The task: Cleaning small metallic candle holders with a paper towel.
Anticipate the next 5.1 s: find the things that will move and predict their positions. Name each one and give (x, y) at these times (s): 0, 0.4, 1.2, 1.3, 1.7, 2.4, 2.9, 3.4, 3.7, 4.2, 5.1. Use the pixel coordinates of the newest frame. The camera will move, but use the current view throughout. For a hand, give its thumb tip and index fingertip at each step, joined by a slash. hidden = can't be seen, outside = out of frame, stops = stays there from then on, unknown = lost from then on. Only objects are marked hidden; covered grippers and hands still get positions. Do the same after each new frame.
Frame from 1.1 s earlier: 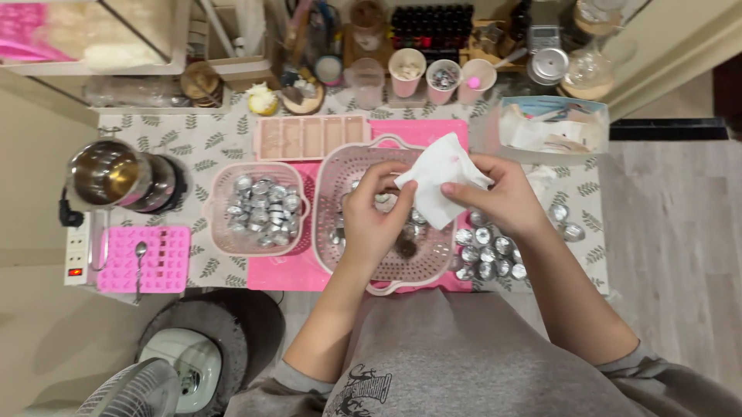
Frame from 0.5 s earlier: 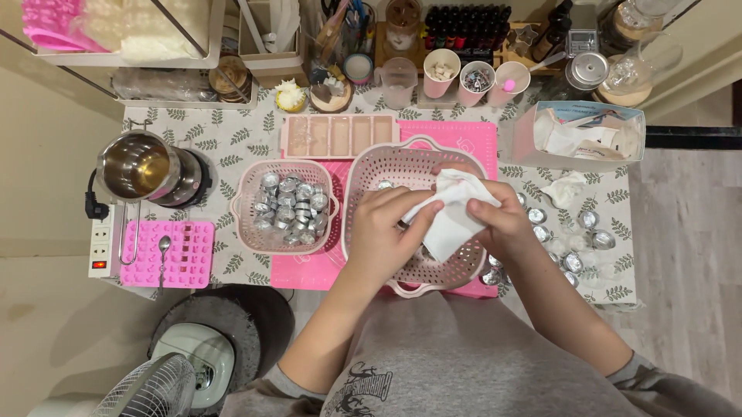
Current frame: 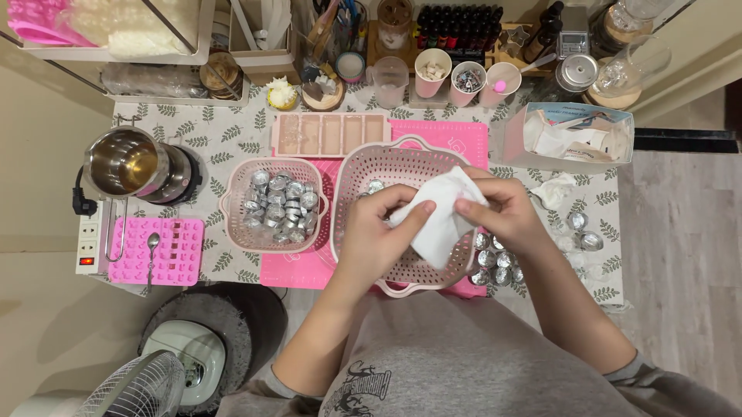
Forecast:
white paper towel: (441, 215) (453, 226) (449, 233) (452, 233) (471, 207) (490, 209) (484, 212) (483, 214) (487, 212) (479, 213) (436, 226)
small metallic candle holder: (374, 186) (374, 186) (374, 186) (374, 186) (375, 186) (376, 185) (387, 185) (392, 183) (396, 171) (413, 162) (425, 181)
left hand: (433, 208)/(430, 205) (440, 207)/(422, 190) (454, 220)/(445, 199) (451, 220)/(442, 195) (418, 204)/(408, 171) (379, 195)/(366, 178) (387, 197)/(381, 176) (396, 195)/(388, 178) (402, 180)/(392, 165) (413, 173)/(420, 159) (415, 165)/(422, 170)
right hand: (461, 200)/(449, 200) (473, 186)/(453, 194) (450, 203)/(451, 192) (448, 205)/(452, 193) (468, 175)/(461, 169) (481, 184)/(472, 179) (477, 190)/(469, 189) (477, 191)/(468, 189) (482, 190)/(471, 189) (475, 185)/(468, 180) (431, 200)/(422, 186)

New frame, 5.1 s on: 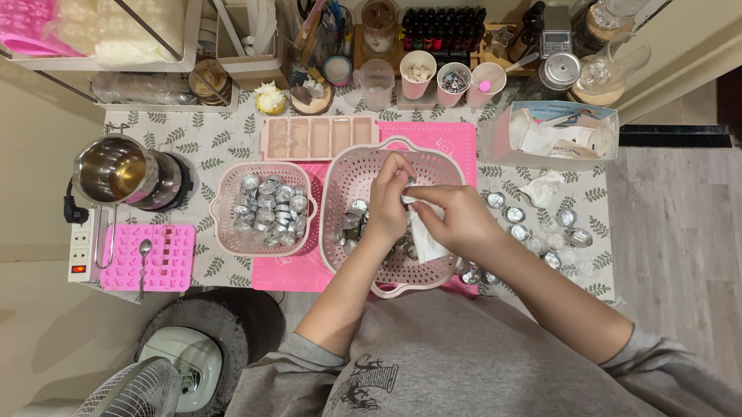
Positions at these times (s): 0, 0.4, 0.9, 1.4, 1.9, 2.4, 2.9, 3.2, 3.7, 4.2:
white paper towel: (424, 233) (436, 231) (463, 221) (471, 217) (409, 191) (437, 236) (437, 220) (430, 246) (466, 216) (488, 204)
small metallic candle holder: (409, 189) (412, 192) (410, 197) (387, 194) (393, 200) (400, 194) (397, 196) (403, 194) (412, 200) (394, 195)
left hand: (402, 173)/(409, 177) (405, 182)/(409, 180) (411, 197)/(411, 186) (354, 176)/(388, 176) (373, 171)/(396, 187) (390, 179)/(403, 190) (365, 162)/(401, 181) (374, 167)/(408, 190) (404, 184)/(410, 183) (367, 172)/(393, 172)
right hand: (419, 207)/(409, 194) (418, 213)/(409, 210) (440, 208)/(434, 213) (453, 189)/(447, 195) (415, 212)/(390, 191) (415, 215)/(403, 209) (424, 195)/(407, 185) (415, 214)/(403, 202) (434, 202)/(438, 217) (462, 178)/(460, 192)

